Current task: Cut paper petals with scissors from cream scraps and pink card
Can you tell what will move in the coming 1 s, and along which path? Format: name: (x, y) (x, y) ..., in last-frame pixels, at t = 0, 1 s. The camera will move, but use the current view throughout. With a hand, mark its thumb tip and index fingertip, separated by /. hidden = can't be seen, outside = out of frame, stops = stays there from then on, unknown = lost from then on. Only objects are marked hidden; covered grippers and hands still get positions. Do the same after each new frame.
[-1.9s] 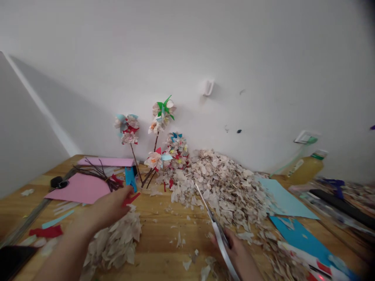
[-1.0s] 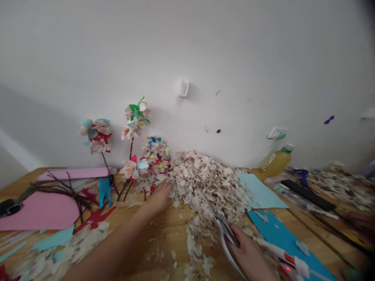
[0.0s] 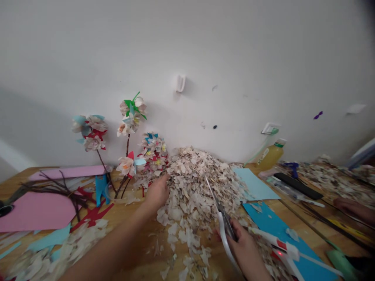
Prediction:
scissors with grey and white handles: (222, 215) (188, 217)
left hand: (169, 187)/(172, 178) (163, 214)/(157, 213)
right hand: (220, 229)/(220, 226) (174, 229)/(177, 225)

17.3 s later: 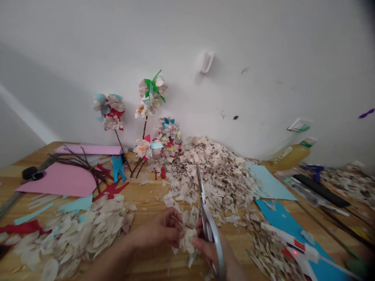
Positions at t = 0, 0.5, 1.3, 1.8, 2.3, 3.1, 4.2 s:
scissors with grey and white handles: hidden (209, 210) (223, 212) (227, 209) (221, 207) (212, 208) (211, 210)
cream paper scrap: hidden hidden hidden hidden (178, 210) (187, 215) (193, 224)
left hand: (182, 239)/(181, 223) (191, 240)/(185, 224) (180, 240)/(193, 232) (185, 268)/(211, 241) (180, 256)/(200, 239) (188, 214)/(186, 208) (187, 227)/(188, 216)

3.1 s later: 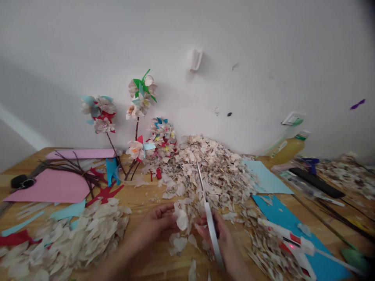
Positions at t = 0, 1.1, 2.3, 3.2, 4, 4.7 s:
scissors with grey and white handles: (207, 207) (206, 210) (205, 209) (202, 211) (202, 209) (198, 210)
cream paper scrap: (182, 216) (188, 225) (195, 229) (189, 235) stops
left hand: (182, 215)/(181, 208) (182, 228)/(183, 217) (189, 235)/(180, 212) (185, 233)/(180, 209) (181, 231)/(178, 207) (184, 230)/(180, 208)
right hand: (197, 225)/(202, 216) (192, 228)/(197, 216) (196, 229)/(203, 214) (194, 231)/(200, 216) (195, 229)/(200, 215) (190, 229)/(196, 214)

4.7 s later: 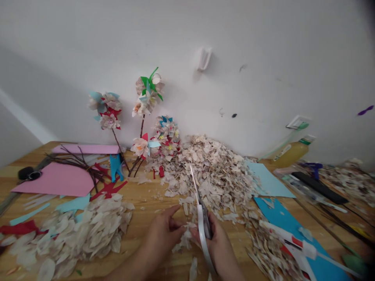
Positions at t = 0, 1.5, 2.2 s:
scissors with grey and white handles: (201, 209) (218, 211) (212, 210)

